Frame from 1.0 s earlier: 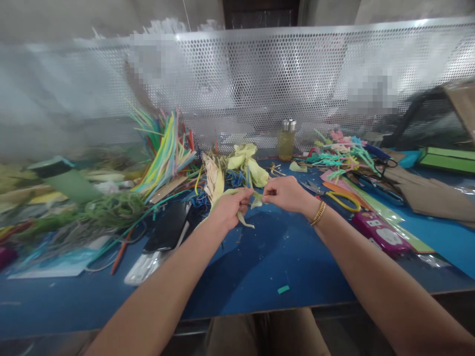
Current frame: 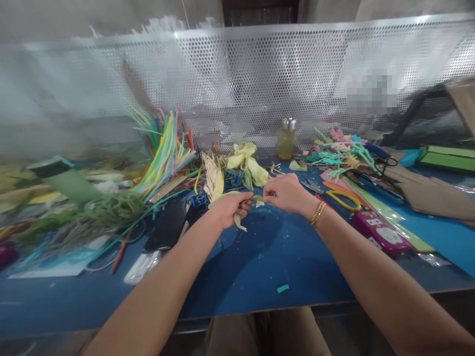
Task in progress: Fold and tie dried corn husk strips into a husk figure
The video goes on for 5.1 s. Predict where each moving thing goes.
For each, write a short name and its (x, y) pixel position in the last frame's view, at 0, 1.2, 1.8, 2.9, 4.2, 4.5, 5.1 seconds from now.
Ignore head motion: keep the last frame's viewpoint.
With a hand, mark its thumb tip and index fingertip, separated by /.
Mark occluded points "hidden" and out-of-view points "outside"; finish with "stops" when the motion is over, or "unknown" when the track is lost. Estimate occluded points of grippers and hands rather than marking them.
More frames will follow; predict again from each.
pale green corn husk bundle: (252, 200) (255, 199) (254, 196) (251, 191) (259, 203) (260, 198) (248, 188)
left hand: (253, 196)/(249, 198) (255, 199)/(249, 202) (256, 199)/(253, 200) (257, 193)/(255, 193) (268, 209)/(267, 211) (264, 199)/(261, 203) (254, 191)/(251, 187)
right hand: (265, 198)/(268, 200) (271, 201)/(270, 203) (259, 194)/(258, 196) (258, 192)/(261, 198) (253, 189)/(260, 195) (255, 185)/(258, 188) (255, 192)/(258, 195)

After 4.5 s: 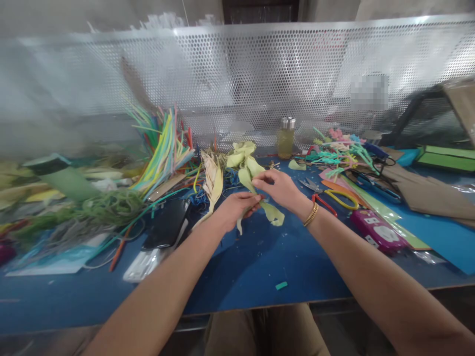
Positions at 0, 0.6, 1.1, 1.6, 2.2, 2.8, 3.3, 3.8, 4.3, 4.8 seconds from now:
pale green corn husk bundle: (259, 197) (247, 187) (244, 187) (252, 189) (250, 191) (253, 194) (253, 196) (253, 192) (253, 194) (254, 196)
left hand: (263, 198)/(261, 202) (254, 189)/(251, 186) (254, 188)/(249, 190) (252, 191)/(249, 190) (253, 197)/(250, 198) (252, 196)/(240, 191) (254, 199)/(252, 201) (254, 198)/(249, 199) (254, 196)/(244, 196) (255, 197)/(245, 198)
right hand: (254, 183)/(258, 186) (254, 190)/(257, 194) (254, 194)/(257, 199) (256, 190)/(257, 184) (253, 199)/(257, 197) (257, 197)/(260, 196) (254, 199)/(259, 196) (255, 197)/(258, 195) stops

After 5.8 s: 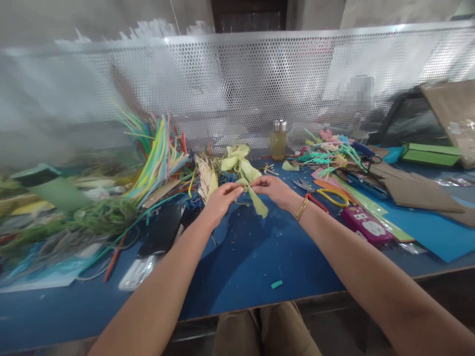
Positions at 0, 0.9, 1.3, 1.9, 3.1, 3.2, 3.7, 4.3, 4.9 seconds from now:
pale green corn husk bundle: (250, 191) (248, 194) (247, 190) (247, 191) (244, 206) (243, 205) (245, 205) (248, 218) (240, 210)
left hand: (243, 190)/(241, 189) (249, 193)/(244, 194) (247, 194)/(241, 195) (248, 195)/(242, 197) (247, 194)/(246, 196) (246, 195)/(246, 198) (251, 194)/(248, 197) (258, 209)/(255, 206) (249, 199)/(249, 199)
right hand: (253, 191)/(253, 188) (250, 193)/(253, 187) (250, 194)/(253, 189) (249, 196)/(248, 192) (246, 192)/(252, 194) (246, 192)/(253, 196) (247, 188)/(256, 194) (244, 199)/(248, 203) (245, 192)/(251, 196)

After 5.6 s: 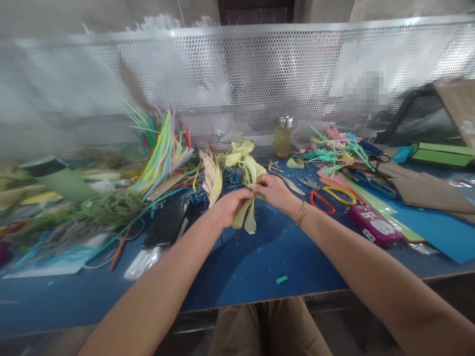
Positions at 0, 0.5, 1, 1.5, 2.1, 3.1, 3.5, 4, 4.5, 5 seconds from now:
pale green corn husk bundle: (247, 207) (248, 199) (249, 196) (250, 195) (248, 194) (243, 188) (240, 180) (246, 180) (255, 188) (256, 190)
left hand: (254, 196)/(252, 198) (252, 190)/(250, 192) (254, 195)/(252, 191) (258, 198)/(253, 188) (248, 189)/(249, 189) (234, 171)/(237, 183) (252, 183)/(252, 183) (247, 181)/(243, 187) (256, 188)/(251, 195) (257, 187)/(250, 191)
right hand: (250, 186)/(257, 191) (253, 181)/(254, 189) (259, 189)/(256, 189) (258, 189)/(258, 194) (251, 191)/(259, 195) (254, 183)/(253, 183) (251, 185)/(255, 183) (262, 172)/(261, 178) (253, 180)/(260, 184) (252, 180)/(257, 184)

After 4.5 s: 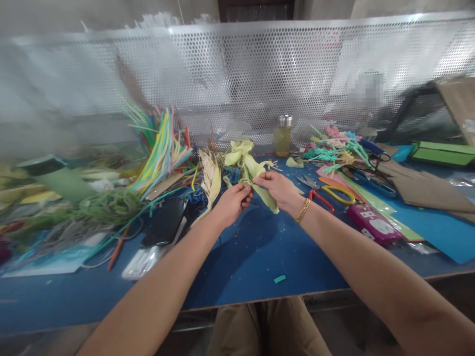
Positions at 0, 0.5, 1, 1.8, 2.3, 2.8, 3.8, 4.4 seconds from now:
pale green corn husk bundle: (255, 187) (255, 189) (254, 192) (258, 193) (259, 193) (256, 195) (257, 193) (262, 197)
left hand: (255, 188)/(250, 194) (256, 186)/(249, 191) (253, 189)/(248, 191) (259, 191)/(255, 196) (259, 189)/(255, 192) (258, 192)/(254, 194) (258, 189)/(251, 189) (264, 194)/(259, 196)
right hand: (252, 179)/(259, 183) (251, 179)/(256, 183) (251, 181)/(257, 187) (253, 180)/(261, 186) (253, 179)/(258, 184) (254, 181)/(259, 186) (261, 175)/(267, 178) (254, 180)/(259, 186)

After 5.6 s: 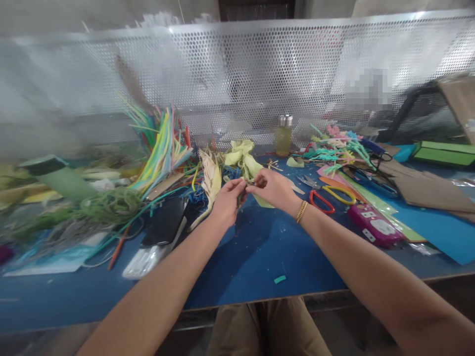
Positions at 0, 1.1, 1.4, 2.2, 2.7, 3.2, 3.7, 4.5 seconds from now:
pale green corn husk bundle: (252, 189) (246, 178) (246, 177) (244, 176) (240, 175) (239, 175) (243, 178) (255, 185)
left hand: (251, 183)/(245, 183) (249, 183)/(240, 183) (244, 181)/(235, 176) (242, 179)/(236, 174) (238, 178)/(233, 174) (238, 177)/(230, 176) (244, 180)/(237, 177) (254, 187)/(251, 184)
right hand: (251, 185)/(258, 184) (252, 190)/(252, 191) (254, 190)/(250, 179) (253, 186)/(247, 176) (254, 183)/(243, 174) (248, 185)/(246, 185) (252, 179)/(250, 181) (254, 174)/(256, 180)

